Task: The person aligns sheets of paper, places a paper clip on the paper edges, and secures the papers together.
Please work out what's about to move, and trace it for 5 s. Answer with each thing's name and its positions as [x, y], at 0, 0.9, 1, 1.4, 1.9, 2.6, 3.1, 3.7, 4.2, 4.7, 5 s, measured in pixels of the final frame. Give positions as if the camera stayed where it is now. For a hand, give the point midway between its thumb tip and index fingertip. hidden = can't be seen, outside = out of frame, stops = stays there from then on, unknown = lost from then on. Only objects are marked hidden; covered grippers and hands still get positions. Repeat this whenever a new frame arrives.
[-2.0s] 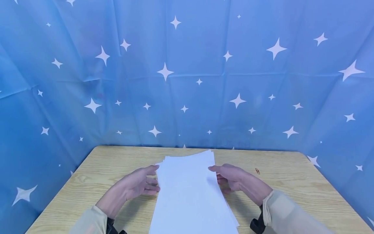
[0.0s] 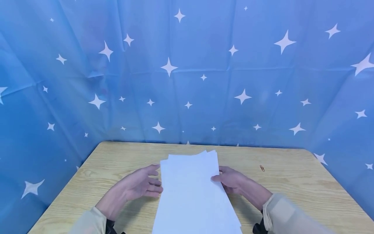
stack of white paper sheets: [192, 191] [196, 188] [196, 188] [197, 188] [192, 188] [194, 185] [196, 178] [199, 167] [204, 151] [206, 151] [206, 153]
left hand: [162, 170] [164, 173] [164, 174] [169, 180] [174, 180] [177, 173] [178, 165] [178, 153] [180, 142] [184, 143] [186, 146]
right hand: [216, 175] [218, 173] [219, 173] [220, 174] [217, 175] [221, 172] [223, 165] [229, 155] [234, 148] [237, 148] [238, 150]

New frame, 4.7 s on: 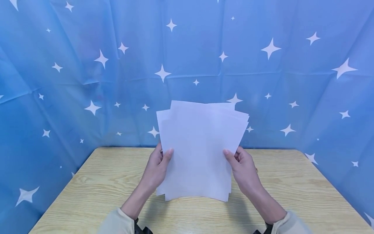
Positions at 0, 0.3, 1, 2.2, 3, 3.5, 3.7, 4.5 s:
left hand: [177, 145] [180, 148] [181, 150] [184, 146] stops

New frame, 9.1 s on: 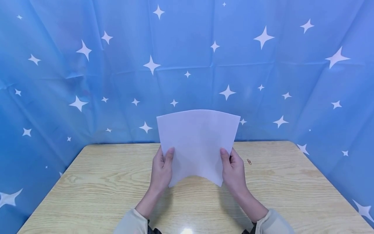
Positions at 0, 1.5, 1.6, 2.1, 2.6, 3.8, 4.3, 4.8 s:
stack of white paper sheets: [197, 145] [196, 144] [197, 145] [198, 145] [191, 157] [199, 175] [195, 181] [196, 186]
left hand: [178, 145] [179, 147] [179, 147] [180, 148] [173, 145] [182, 159] [176, 151] [178, 155]
right hand: [224, 147] [224, 147] [224, 148] [225, 146] [221, 147] [224, 149] [218, 155] [218, 156]

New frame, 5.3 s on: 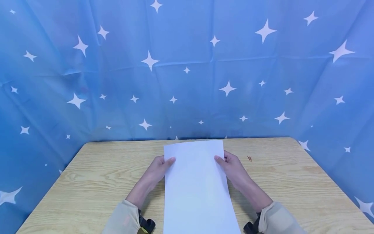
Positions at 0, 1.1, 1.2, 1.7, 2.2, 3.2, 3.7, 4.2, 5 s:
right hand: [219, 156] [236, 157] [243, 155] [258, 155] [254, 155] stops

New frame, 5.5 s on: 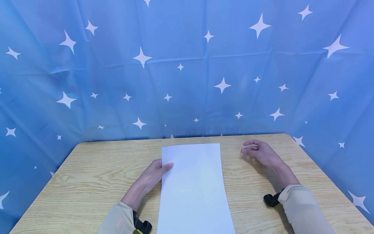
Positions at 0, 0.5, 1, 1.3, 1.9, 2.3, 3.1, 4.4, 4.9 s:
small red paper clip: [241, 151] [235, 148] [230, 147] [228, 147] [222, 148] [219, 149] [203, 148] [181, 144] [174, 143]
right hand: [248, 148] [242, 144] [236, 144] [234, 143] [229, 145] [226, 148] [210, 146] [186, 142] [180, 142]

